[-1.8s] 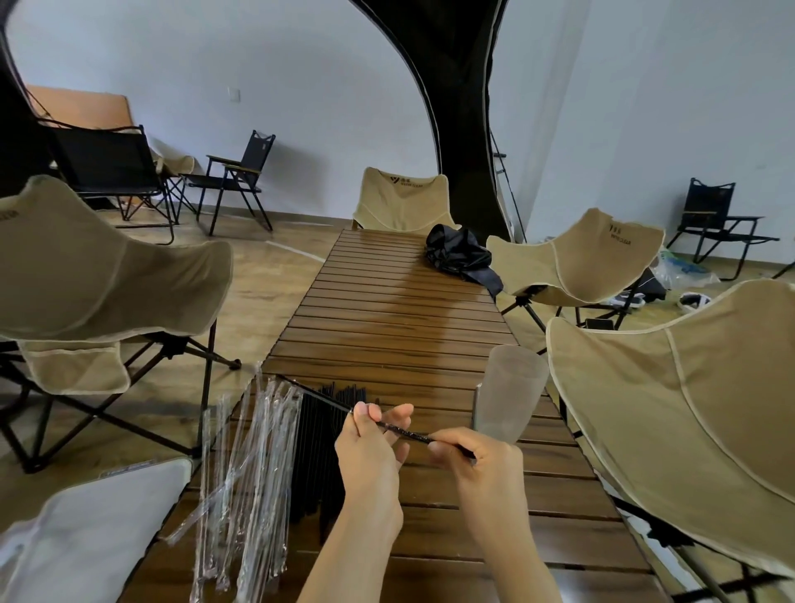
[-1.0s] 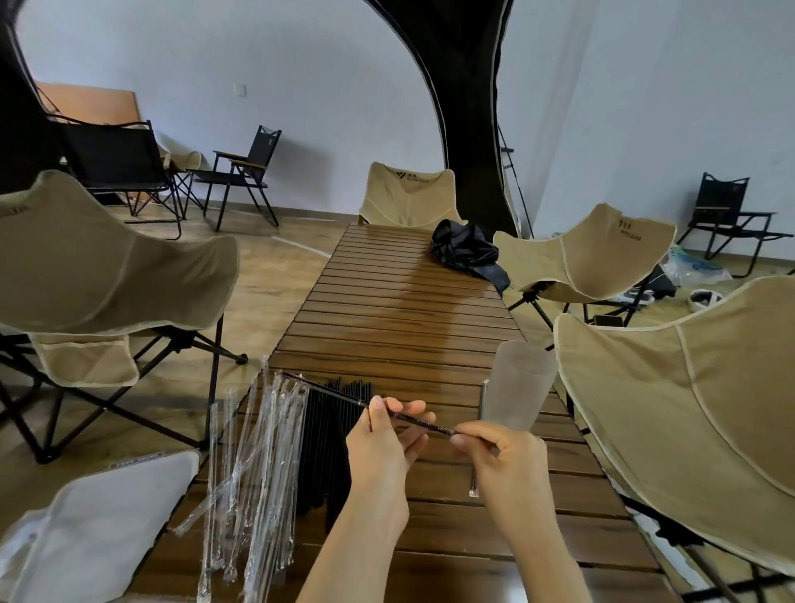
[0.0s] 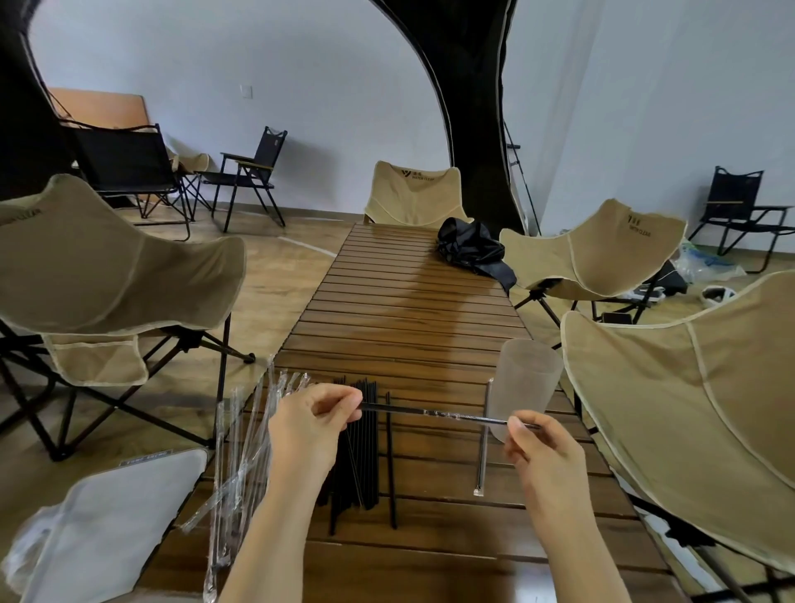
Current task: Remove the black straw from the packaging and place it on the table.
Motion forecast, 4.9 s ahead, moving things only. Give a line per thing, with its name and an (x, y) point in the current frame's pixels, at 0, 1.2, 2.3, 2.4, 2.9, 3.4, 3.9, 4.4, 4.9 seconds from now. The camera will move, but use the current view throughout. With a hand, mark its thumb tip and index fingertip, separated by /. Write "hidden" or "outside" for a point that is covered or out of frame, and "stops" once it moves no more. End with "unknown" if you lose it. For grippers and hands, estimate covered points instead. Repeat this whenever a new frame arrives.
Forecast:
black straw: (445, 415) (417, 441) (365, 440) (364, 440) (333, 432) (402, 449) (449, 448) (439, 456) (388, 458)
clear plastic straw wrapper: (465, 418) (497, 445) (520, 436) (523, 436) (512, 429) (416, 474) (306, 447) (279, 459) hidden
left hand: (358, 396)/(362, 391) (338, 429)/(346, 424) (305, 449)/(315, 457) (296, 446)/(302, 449) (323, 433)/(313, 439) (393, 433)/(396, 434) (291, 411)/(288, 403) (280, 475)/(282, 428) (318, 451)/(322, 420)
right hand: (512, 425)/(506, 420) (569, 437)/(542, 432) (540, 426)/(514, 429) (535, 424)/(512, 424) (493, 434)/(507, 420) (408, 451)/(418, 427) (401, 453)/(414, 430) (437, 474)/(439, 444) (421, 460)/(413, 429)

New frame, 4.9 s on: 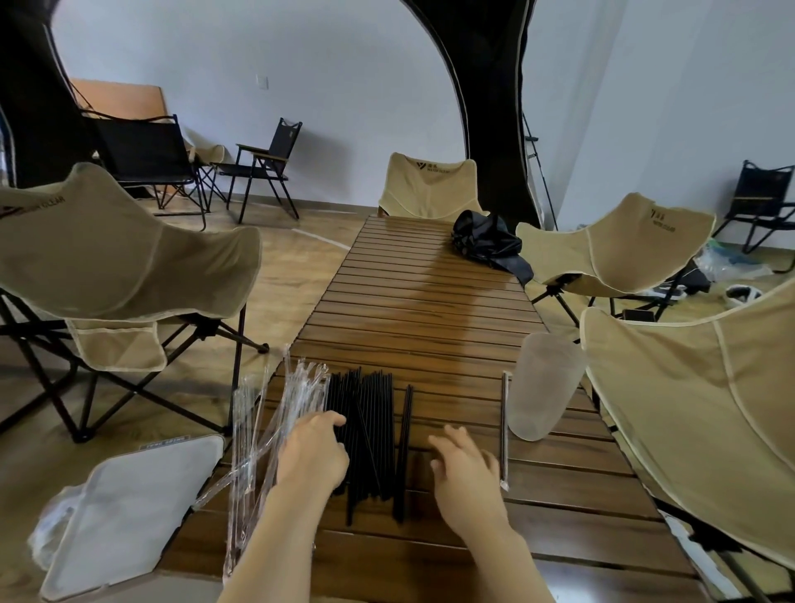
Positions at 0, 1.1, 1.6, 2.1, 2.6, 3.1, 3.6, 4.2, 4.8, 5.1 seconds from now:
black straw: (504, 430) (456, 417) (343, 404) (359, 387) (355, 382) (373, 378) (353, 377) (382, 379) (381, 404) (393, 409)
clear plastic straw wrapper: (504, 430) (454, 414) (343, 404) (357, 385) (355, 382) (372, 377) (353, 377) (379, 377) (375, 401) (362, 399)
left hand: (335, 441)/(339, 410) (400, 410)/(396, 402) (279, 366)/(299, 371) (327, 355)/(350, 368) (338, 350)/(361, 354) (381, 384)/(403, 390) (355, 379)/(378, 378) (386, 382)/(403, 381) (285, 360)/(303, 354) (254, 357)/(270, 347)
right hand: (439, 453)/(431, 422) (474, 450)/(478, 454) (423, 438)/(413, 454) (416, 430)/(402, 448) (403, 448)/(391, 448) (426, 434)/(420, 442) (415, 434)/(415, 421) (426, 432)/(425, 441) (460, 438)/(453, 442) (472, 437)/(463, 440)

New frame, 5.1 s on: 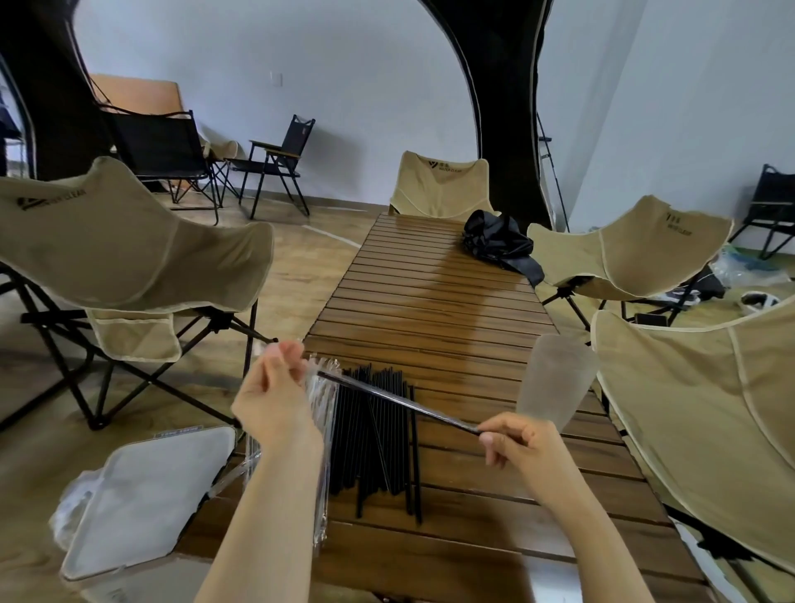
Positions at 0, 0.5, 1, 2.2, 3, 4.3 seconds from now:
black straw: (407, 404) (437, 407) (479, 414) hidden hidden hidden
clear plastic straw wrapper: (379, 393) (350, 380) (328, 401) hidden hidden hidden
bundle of black straws: (370, 430) (370, 430) (370, 430) (378, 427) (373, 427) (386, 426)
left hand: (271, 349)/(287, 341) (353, 393)/(344, 337) (330, 398)/(338, 403) (364, 440)/(358, 405) (377, 443)/(346, 408) (400, 436)/(378, 408)
right hand: (483, 435)/(474, 438) (495, 428)/(487, 431) (530, 422)/(520, 420) (396, 453)/(413, 422) (401, 456)/(414, 423) (408, 457)/(394, 437)

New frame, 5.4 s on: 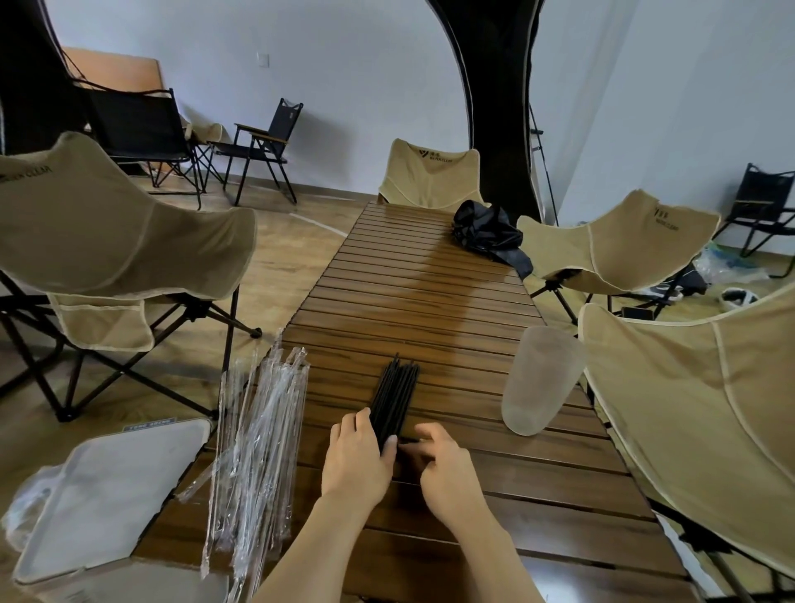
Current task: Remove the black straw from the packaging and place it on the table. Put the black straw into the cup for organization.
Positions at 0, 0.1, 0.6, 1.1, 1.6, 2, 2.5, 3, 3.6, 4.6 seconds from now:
bundle of black straws: (388, 420) (388, 421) (391, 422) (387, 416) (402, 410) (415, 406) (418, 360) (390, 380) (399, 389) (420, 398)
left hand: (392, 429)/(365, 396) (402, 433)/(367, 396) (387, 447)/(372, 408) (384, 446)/(371, 419) (401, 433)/(389, 413) (430, 454)/(409, 424) (427, 405)/(422, 380) (415, 407)/(415, 385) (443, 424)/(422, 387) (433, 445)/(427, 419)
right hand: (427, 459)/(410, 424) (431, 461)/(416, 424) (462, 465)/(454, 426) (454, 450)/(453, 424) (432, 408)/(432, 417) (431, 427)/(419, 421) (420, 360)/(414, 358) (350, 381)/(366, 350) (358, 378)/(370, 358) (395, 352)/(392, 378)

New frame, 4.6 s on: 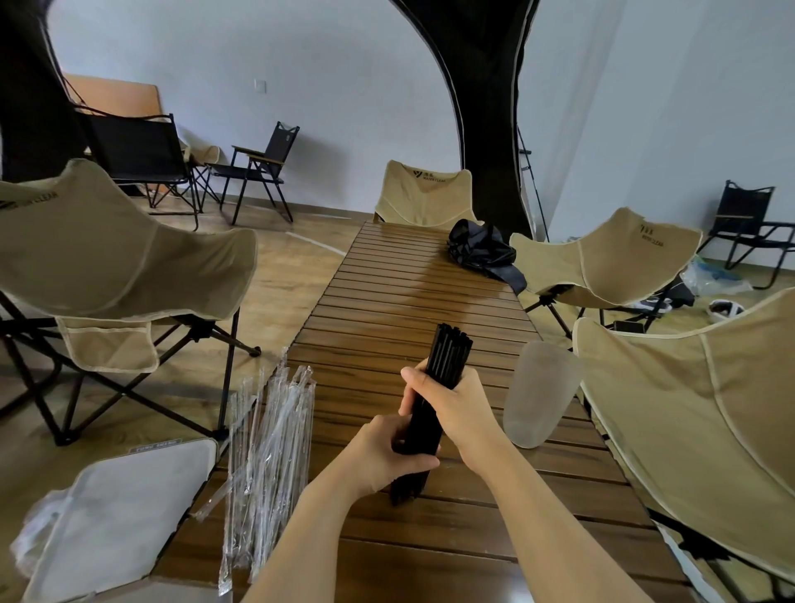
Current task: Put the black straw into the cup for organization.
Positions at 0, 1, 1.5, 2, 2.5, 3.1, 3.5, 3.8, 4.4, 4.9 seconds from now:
bundle of black straws: (429, 413) (430, 425) (424, 416) (420, 416) (421, 419) (422, 416) (420, 412) (408, 387) (425, 378) (390, 328)
frosted plastic cup: (540, 393) (540, 393) (540, 393) (540, 393) (540, 393) (540, 393) (540, 393) (540, 393) (540, 392) (450, 407)
left hand: (442, 458)/(435, 433) (448, 427)/(461, 403) (446, 417)/(455, 395) (448, 422)/(450, 395) (446, 434)/(454, 416) (454, 432)/(456, 423) (453, 428)/(454, 418) (440, 397)/(440, 390) (456, 384)/(450, 374) (423, 334)/(422, 325)
right hand: (405, 369)/(403, 394) (410, 392)/(403, 378) (413, 400)/(405, 375) (433, 404)/(417, 383) (406, 417)/(397, 393) (407, 462)/(405, 422) (411, 453)/(405, 419) (487, 405)/(489, 398) (536, 396)/(541, 374) (452, 423)/(450, 410)

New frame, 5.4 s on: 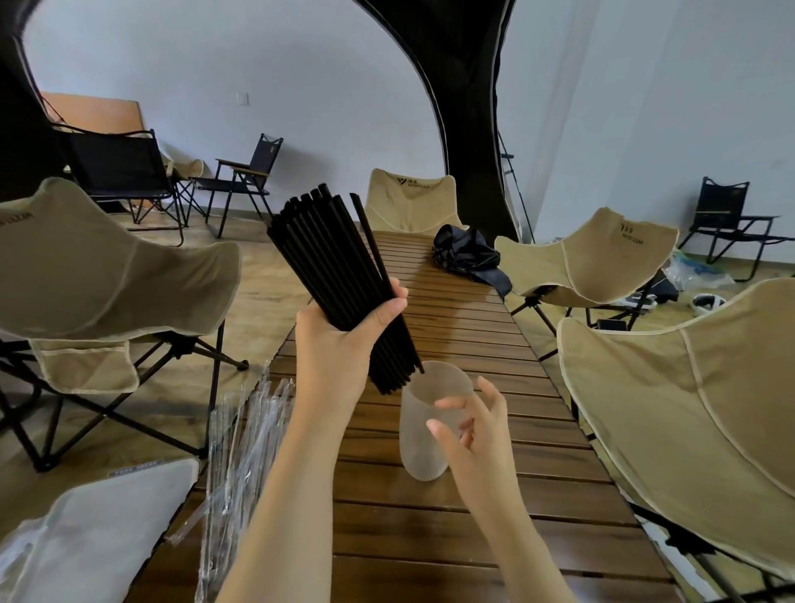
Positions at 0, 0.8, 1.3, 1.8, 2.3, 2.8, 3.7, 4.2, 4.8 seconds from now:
bundle of black straws: (352, 292) (403, 380) (406, 391) (405, 391) (396, 396) (400, 396) (404, 392) stops
frosted plastic cup: (432, 420) (426, 422) (419, 421) (419, 425) (404, 439) stops
left hand: (398, 304)/(398, 290) (428, 386)/(431, 370) (437, 396)/(402, 365) (443, 407)/(410, 364) (429, 426)/(384, 368) (398, 402)/(381, 371) (416, 418)/(389, 360) (428, 426)/(395, 363) (400, 399)/(394, 375)
right hand: (428, 423)/(435, 405) (416, 427)/(435, 405) (416, 422)/(449, 372) (408, 435)/(446, 385) (398, 443)/(433, 398) (407, 444)/(436, 402) (426, 400)/(429, 355) (414, 398)/(407, 374) (409, 408)/(413, 369)

